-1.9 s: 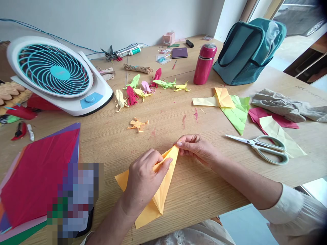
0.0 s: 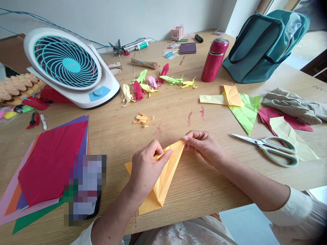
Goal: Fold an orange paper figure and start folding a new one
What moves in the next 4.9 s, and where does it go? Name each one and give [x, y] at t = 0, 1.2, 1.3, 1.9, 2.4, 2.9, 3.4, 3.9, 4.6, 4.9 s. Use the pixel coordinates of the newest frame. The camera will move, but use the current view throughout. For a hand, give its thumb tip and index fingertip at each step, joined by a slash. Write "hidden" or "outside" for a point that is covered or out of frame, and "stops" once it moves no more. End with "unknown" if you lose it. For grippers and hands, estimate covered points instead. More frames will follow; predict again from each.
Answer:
orange folded paper sheet: [163, 179] [168, 173] [168, 172] [168, 165] [165, 162] [160, 167] [163, 172] [170, 180] [169, 186] [161, 177]
left hand: [168, 151]/[159, 158] [171, 153]/[169, 157] [170, 152]/[168, 156] [165, 151]/[160, 156] [161, 149]/[156, 156] [158, 150]/[156, 156] [164, 155]/[160, 162] [172, 161]/[170, 166] [175, 163]/[172, 168] [165, 157]/[163, 164]
right hand: [182, 139]/[186, 146] [178, 148]/[183, 148] [180, 145]/[185, 146] [182, 139]/[187, 141] [182, 137]/[188, 141] [183, 148]/[190, 149] [184, 153]/[186, 155] [180, 162]/[182, 164] [179, 163]/[182, 167] [186, 155]/[188, 158]

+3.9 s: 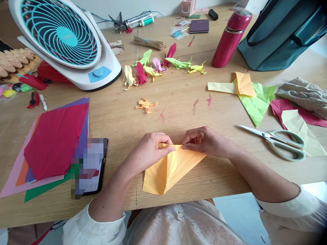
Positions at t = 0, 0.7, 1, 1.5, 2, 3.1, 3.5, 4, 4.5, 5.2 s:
orange folded paper sheet: [171, 165] [169, 171] [161, 162] [161, 156] [171, 153] [170, 165] [170, 169] [179, 140] [180, 138] [177, 134]
left hand: [174, 147]/[171, 153] [177, 150]/[173, 154] [167, 144]/[164, 150] [162, 138]/[158, 144] [167, 134]/[164, 141] [171, 144]/[172, 140] [173, 144]/[175, 142] [172, 140]/[173, 133] [175, 149]/[175, 139] [171, 152]/[177, 140]
right hand: [182, 149]/[184, 151] [181, 150]/[183, 154] [189, 143]/[190, 146] [196, 132]/[201, 134] [182, 129]/[179, 133] [185, 141]/[184, 146] [179, 144]/[178, 147] [189, 127]/[189, 131] stops

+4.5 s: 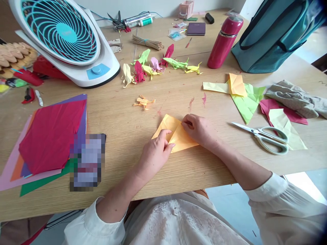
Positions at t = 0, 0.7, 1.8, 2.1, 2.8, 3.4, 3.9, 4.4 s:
orange folded paper sheet: [176, 134] [173, 131] [171, 130] [168, 133] [168, 135] [171, 135] [169, 134] [169, 133]
left hand: [171, 144]/[172, 135] [167, 147]/[173, 136] [183, 158]/[183, 142] [194, 167]/[191, 142] [199, 180]/[189, 146] [190, 184]/[177, 153] [202, 174]/[188, 143] [182, 142]/[186, 142]

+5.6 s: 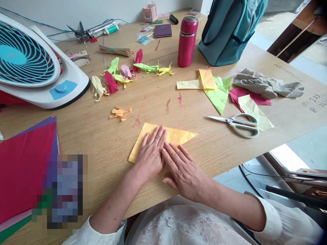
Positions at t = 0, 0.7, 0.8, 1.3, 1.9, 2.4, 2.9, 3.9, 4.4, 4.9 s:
orange folded paper sheet: [166, 137] [169, 140] [169, 140] [169, 140] [166, 142] [162, 142] [162, 143] [168, 140] [153, 151] [140, 154]
left hand: [164, 148]/[166, 131] [165, 149]/[170, 132] [166, 149]/[170, 132] [166, 149]/[170, 132] [158, 145]/[170, 134] [153, 140]/[172, 135] [155, 141]/[171, 135] [167, 139]/[169, 127] [159, 138]/[156, 133] [144, 139]/[137, 142]
right hand: [161, 180]/[161, 151] [172, 168]/[176, 143] [173, 167]/[179, 142] [186, 154]/[196, 129] [179, 170]/[175, 143] [170, 185]/[163, 153] [157, 200]/[150, 164] [172, 189]/[159, 178] [186, 162]/[175, 157] [148, 129]/[148, 128]

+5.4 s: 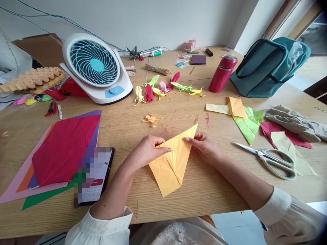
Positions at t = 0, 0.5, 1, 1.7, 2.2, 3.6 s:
orange folded paper sheet: [173, 160] [174, 159] [175, 160] [175, 160] [176, 161] [168, 177]
right hand: [185, 139]/[182, 138] [184, 140]/[183, 140] [184, 140]/[183, 139] [184, 140]/[185, 139] [182, 142]/[182, 140] [190, 132]/[190, 137]

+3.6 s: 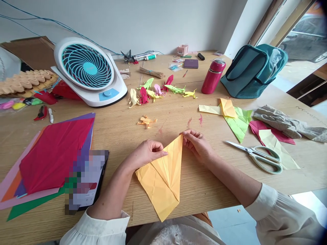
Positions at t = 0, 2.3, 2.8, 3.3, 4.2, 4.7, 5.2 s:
orange folded paper sheet: [162, 177] [174, 156] [173, 156] [184, 159] [170, 156] [169, 160] [170, 159]
right hand: [183, 132]/[183, 137] [181, 134]/[179, 135] [181, 135]/[181, 138] [182, 134]/[182, 136] [177, 138]/[176, 138] [175, 140]/[174, 140] [181, 134]/[178, 142]

